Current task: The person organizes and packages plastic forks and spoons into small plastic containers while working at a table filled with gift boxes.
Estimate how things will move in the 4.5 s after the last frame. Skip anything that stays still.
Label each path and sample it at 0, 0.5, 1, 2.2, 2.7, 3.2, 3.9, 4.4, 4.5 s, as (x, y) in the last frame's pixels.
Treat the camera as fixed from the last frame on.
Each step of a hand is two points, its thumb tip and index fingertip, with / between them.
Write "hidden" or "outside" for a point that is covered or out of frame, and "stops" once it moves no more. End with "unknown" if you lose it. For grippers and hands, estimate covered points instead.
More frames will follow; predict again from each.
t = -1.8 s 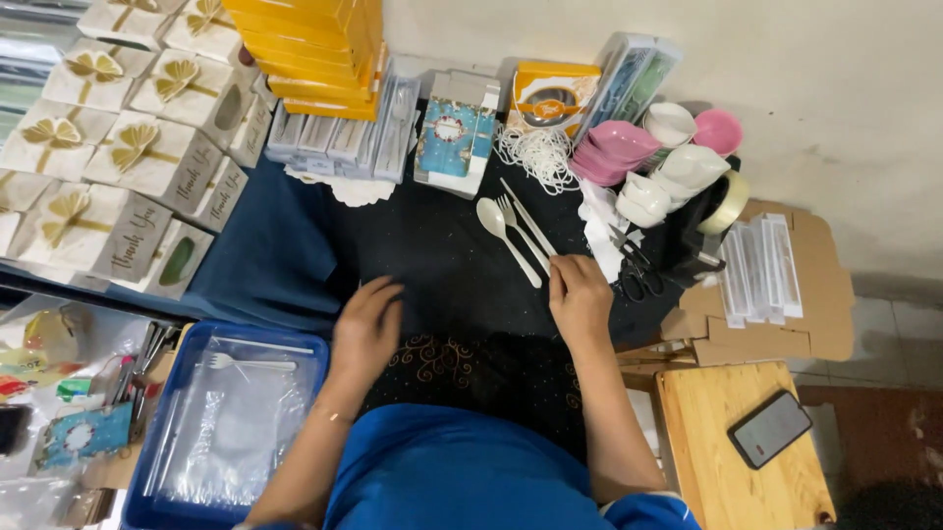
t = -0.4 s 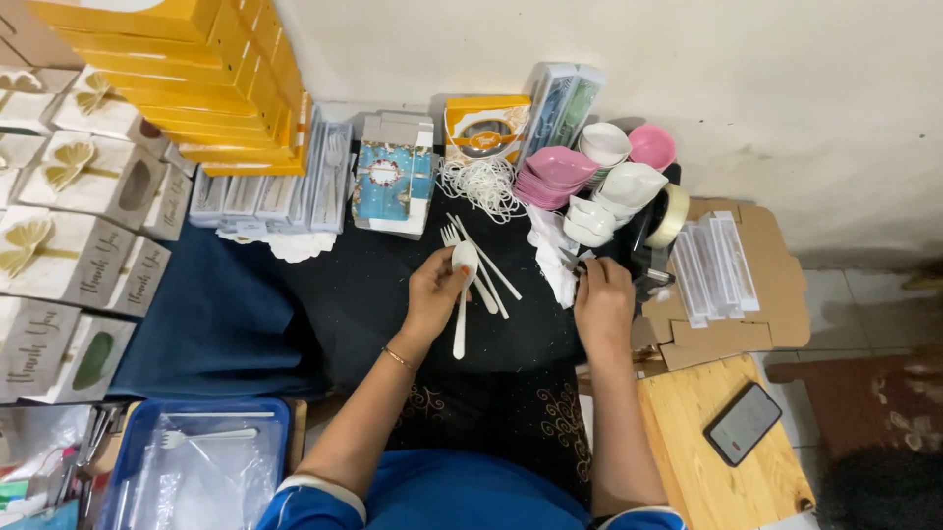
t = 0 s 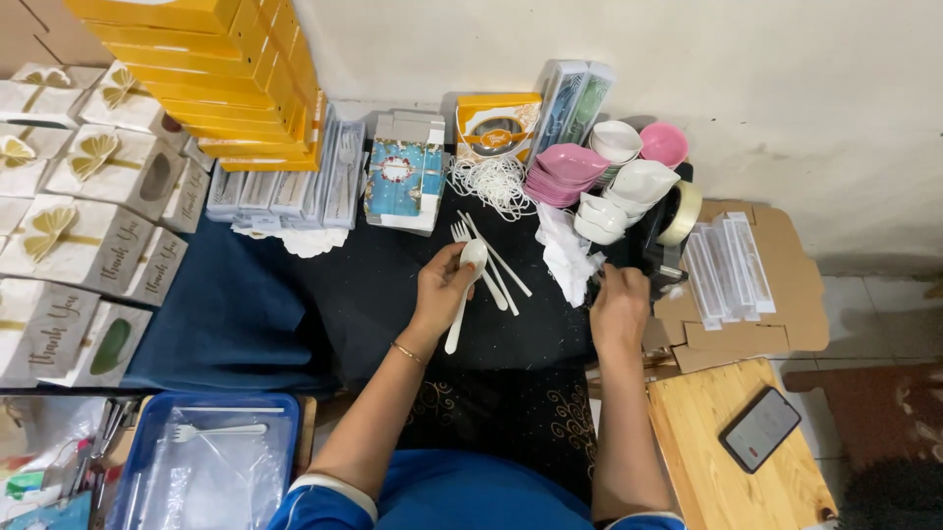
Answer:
white plastic spoon: (464, 293) (459, 298) (456, 305) (460, 311) stops
small metal blade: (603, 274) (555, 274) (495, 273) (502, 274) hidden hidden hidden hidden hidden
left hand: (471, 265)/(472, 244) (466, 270)/(476, 247) (478, 270)/(493, 260) (486, 278)/(500, 277) (485, 279)/(500, 278) (484, 284)/(500, 278) stops
right hand: (608, 279)/(606, 265) (534, 270)/(517, 271) (500, 277)/(492, 256) (512, 267)/(497, 253) (503, 274)/(488, 261) stops

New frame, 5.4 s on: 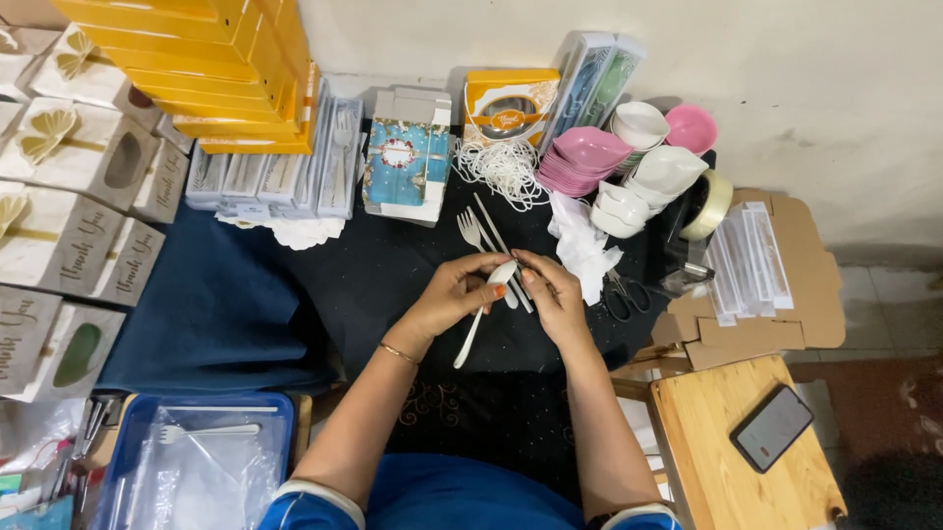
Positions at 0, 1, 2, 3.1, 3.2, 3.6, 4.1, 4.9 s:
white plastic spoon: (482, 311) (486, 315) (484, 313) (481, 320) (482, 321) (489, 284) (448, 271) (453, 270)
small metal blade: (519, 265) (519, 269) (528, 264) (547, 277) (547, 277) (566, 259) (519, 271) (519, 274)
left hand: (506, 290)/(510, 258) (508, 300)/(511, 265) (507, 290)/(514, 260) (505, 285)/(520, 271) (506, 289)/(520, 273) (485, 288)/(511, 256) (484, 262)/(495, 257) (493, 268)/(502, 267)
right hand: (525, 268)/(515, 249) (526, 270)/(513, 256) (537, 269)/(520, 253) (522, 274)/(520, 262) (521, 274)/(521, 269) (541, 263)/(543, 263) (532, 270)/(512, 250) (530, 276)/(511, 260)

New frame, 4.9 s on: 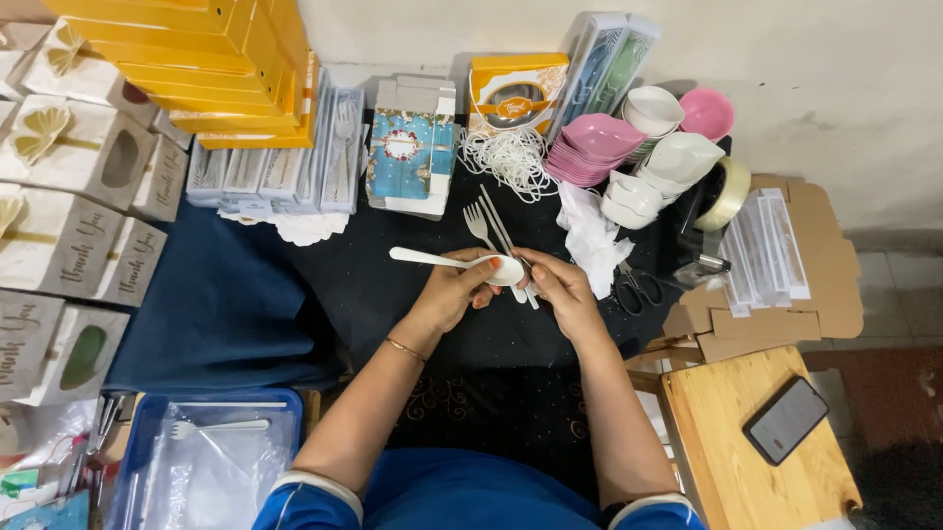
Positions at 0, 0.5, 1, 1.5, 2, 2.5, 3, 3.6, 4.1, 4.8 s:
white plastic spoon: (458, 264) (460, 268) (462, 268) (465, 262) (460, 254) (463, 254) (454, 283) (496, 368) (508, 384) (496, 383)
small metal blade: (526, 266) (530, 265) (533, 263) (538, 264) (537, 272) (540, 267) hidden hidden (593, 435) (587, 392)
left hand: (499, 261)/(508, 260) (503, 269)/(510, 272) (505, 269)/(510, 271) (508, 271)/(516, 269) (505, 267)/(508, 270) (506, 267)/(514, 275) (515, 289)/(513, 284) (573, 395)/(563, 396) (577, 415)/(575, 422) (570, 398)/(579, 395)
right hand: (537, 269)/(517, 252) (523, 275)/(505, 260) (534, 274)/(524, 260) (524, 268)/(523, 275) (522, 270)/(517, 273) (534, 265)/(528, 262) (549, 301)/(535, 269) (591, 416)/(562, 378) (607, 450)/(581, 401) (607, 408)/(575, 375)

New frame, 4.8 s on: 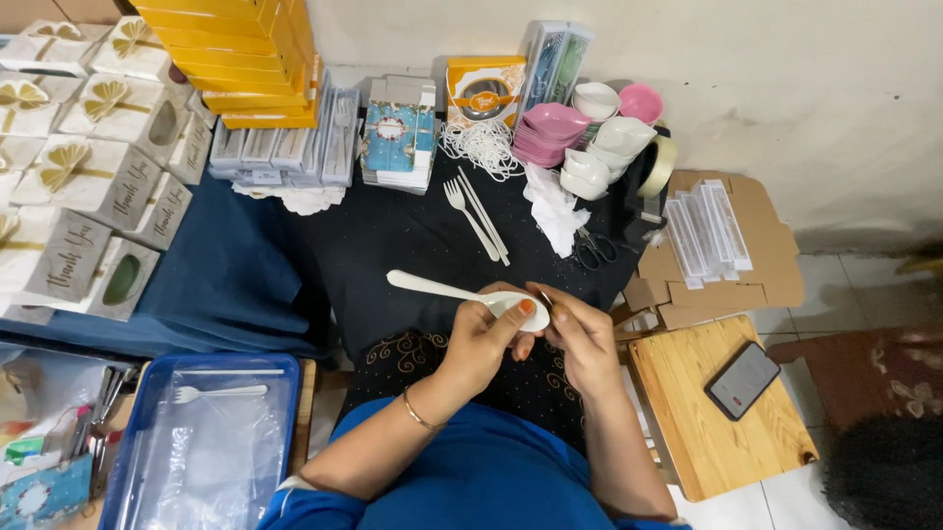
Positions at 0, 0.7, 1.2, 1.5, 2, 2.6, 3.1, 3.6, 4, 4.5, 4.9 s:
white plastic spoon: (470, 296) (466, 314) (462, 317) (461, 309) (470, 299) (472, 301) (481, 308) stops
small metal blade: (545, 302) (541, 319) (537, 319) (542, 316) (537, 333) (537, 336) (529, 328) (539, 341) (531, 339) (558, 315) (564, 312)
left hand: (530, 302)/(539, 305) (530, 311)/(536, 313) (527, 312)/(533, 314) (527, 307)/(533, 310) (524, 311)/(529, 329) (526, 319)/(528, 334) (531, 332)/(534, 342) (526, 334)/(530, 344) (526, 337)/(530, 348) (526, 346)/(533, 356) (520, 338)/(530, 345)
right hand: (562, 312)/(536, 290) (555, 326)/(537, 298) (552, 326)/(534, 302) (555, 322)/(534, 297) (548, 338)/(525, 310) (547, 342)/(523, 314) (536, 328)/(507, 309) (552, 346)/(525, 323) (541, 340)/(513, 318) (563, 326)/(535, 300) (537, 300)/(533, 309)

